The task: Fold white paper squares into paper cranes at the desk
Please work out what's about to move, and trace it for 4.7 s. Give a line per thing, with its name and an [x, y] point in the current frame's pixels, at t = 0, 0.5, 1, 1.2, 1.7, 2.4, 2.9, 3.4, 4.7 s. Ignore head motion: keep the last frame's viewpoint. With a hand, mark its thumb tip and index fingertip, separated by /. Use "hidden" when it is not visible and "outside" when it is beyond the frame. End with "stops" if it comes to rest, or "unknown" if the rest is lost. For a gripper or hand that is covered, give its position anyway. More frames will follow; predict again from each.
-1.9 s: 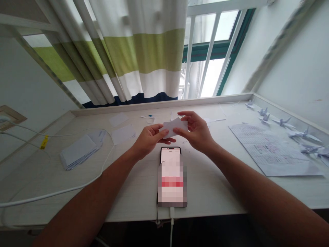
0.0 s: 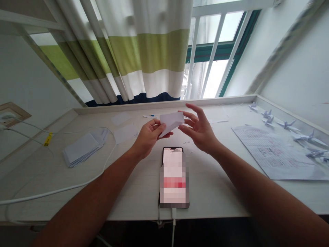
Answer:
small white paper square: [171, 123] [174, 129] [179, 130] [173, 126] [175, 124] [179, 126] [181, 126] [178, 124] [166, 127]
left hand: [170, 122]/[166, 125] [176, 130]/[171, 128] [182, 139]/[180, 128] [179, 138]/[174, 123] [173, 125]/[173, 126] [177, 131]/[179, 131] [183, 137]/[183, 137] [181, 136]/[181, 135] [167, 120]/[165, 120]
right hand: [179, 127]/[180, 111] [174, 135]/[172, 126] [177, 129]/[183, 109] [179, 129]/[179, 115] [180, 128]/[179, 117] [177, 128]/[180, 117] [180, 126]/[184, 111] [179, 124]/[178, 126] [182, 131]/[172, 116]

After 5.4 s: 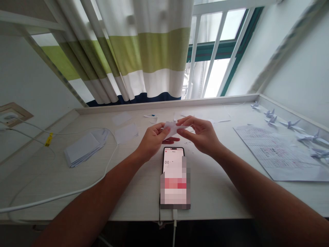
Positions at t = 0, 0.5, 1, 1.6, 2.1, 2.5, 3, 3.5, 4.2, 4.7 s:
small white paper square: [173, 128] [167, 130] [168, 130] [174, 128] [176, 133] [175, 132] [175, 131] [177, 127] [171, 120] [170, 129]
left hand: [175, 126]/[176, 127] [162, 117]/[162, 120] [165, 118]/[165, 120] [174, 124]/[178, 124] [180, 133]/[174, 125] [181, 135]/[174, 121] [176, 127]/[174, 131] [172, 121]/[173, 131] [163, 117]/[163, 121] [166, 123]/[170, 122]
right hand: [177, 131]/[179, 130] [179, 138]/[173, 134] [173, 131]/[175, 122] [169, 138]/[173, 123] [170, 139]/[172, 125] [175, 128]/[176, 130] [176, 126]/[177, 123] [179, 126]/[183, 122] [183, 130]/[178, 131] [179, 135]/[174, 137]

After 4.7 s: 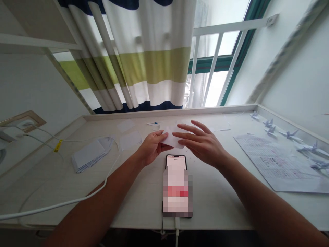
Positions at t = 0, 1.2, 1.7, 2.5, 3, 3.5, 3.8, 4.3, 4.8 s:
small white paper square: [172, 137] [180, 136] [185, 138] [186, 140] [183, 138] [184, 136] [179, 139] [176, 139] [181, 134]
left hand: [169, 132]/[172, 131] [182, 141]/[186, 135] [183, 143]/[187, 147] [180, 138]/[183, 138] [178, 135]/[179, 138] [178, 135]/[176, 140] [174, 133]/[176, 137] [168, 132]/[172, 134] [170, 129]/[171, 135]
right hand: [181, 143]/[176, 145] [183, 130]/[184, 132] [185, 129]/[185, 132] [189, 128]/[194, 120] [185, 128]/[185, 130] [188, 126]/[189, 128] [182, 141]/[179, 138] [183, 144]/[178, 143] [184, 131]/[187, 131]

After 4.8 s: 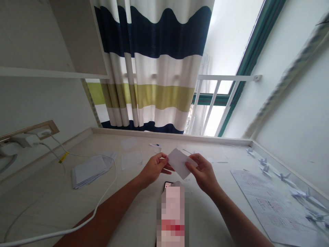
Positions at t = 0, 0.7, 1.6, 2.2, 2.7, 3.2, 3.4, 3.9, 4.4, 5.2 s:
small white paper square: [180, 163] [180, 166] [185, 173] [178, 166] [174, 164] [177, 163] [177, 164] [184, 167] [184, 168] [179, 166]
left hand: [171, 157]/[171, 161] [169, 160]/[170, 160] [183, 185]/[185, 180] [176, 164]/[177, 166] [174, 161]/[176, 163] [174, 161]/[175, 159] [171, 161]/[173, 155] [177, 175]/[183, 166] [180, 176]/[177, 163] [175, 163]/[174, 160]
right hand: [184, 162]/[186, 161] [187, 159]/[186, 153] [183, 166]/[184, 154] [187, 160]/[186, 151] [185, 164]/[183, 151] [185, 160]/[184, 158] [185, 159]/[184, 158] [187, 158]/[187, 156] [185, 160]/[182, 158] [188, 157]/[187, 157]

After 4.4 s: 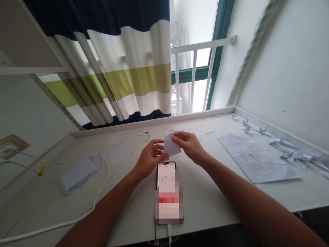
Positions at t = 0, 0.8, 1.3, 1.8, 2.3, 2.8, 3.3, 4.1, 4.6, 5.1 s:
small white paper square: [171, 145] [167, 145] [158, 142] [165, 139] [163, 145] [165, 147] [169, 147] [164, 143] stops
left hand: [169, 154]/[165, 143] [161, 143]/[162, 141] [154, 139]/[151, 139] [159, 140]/[158, 139] [161, 144]/[161, 144] [164, 147]/[171, 149] [170, 154]/[171, 148] [164, 145]/[162, 145] [163, 144]/[155, 148] [165, 145]/[158, 141]
right hand: [170, 137]/[168, 137] [174, 134]/[174, 135] [176, 144]/[161, 142] [169, 148]/[165, 147] [167, 153]/[164, 153] [170, 142]/[168, 144] [166, 146]/[170, 138] [166, 145]/[169, 134] [168, 140]/[173, 134] [169, 138]/[169, 136]

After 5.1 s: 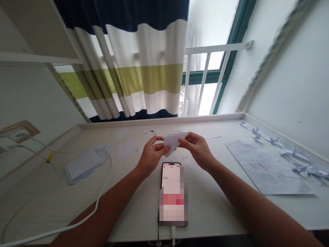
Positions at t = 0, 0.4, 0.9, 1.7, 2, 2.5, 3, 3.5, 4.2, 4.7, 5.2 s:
small white paper square: [173, 142] [172, 146] [172, 148] [173, 153] [173, 154] [172, 151] [172, 151] [173, 153] [175, 154] [175, 153] [174, 157]
left hand: [174, 145]/[166, 141] [173, 145]/[172, 145] [175, 146]/[172, 147] [176, 148]/[173, 149] [176, 149]/[173, 149] [174, 146]/[171, 147] [173, 144]/[172, 145] [174, 146]/[173, 148] stops
right hand: [179, 138]/[178, 137] [177, 142]/[177, 141] [178, 140]/[177, 142] [177, 140]/[175, 145] [177, 140]/[175, 143] [177, 139]/[174, 143] [175, 142]/[173, 148] [177, 139]/[174, 145] [180, 137]/[176, 143] [180, 139]/[176, 146] [173, 146]/[173, 153]

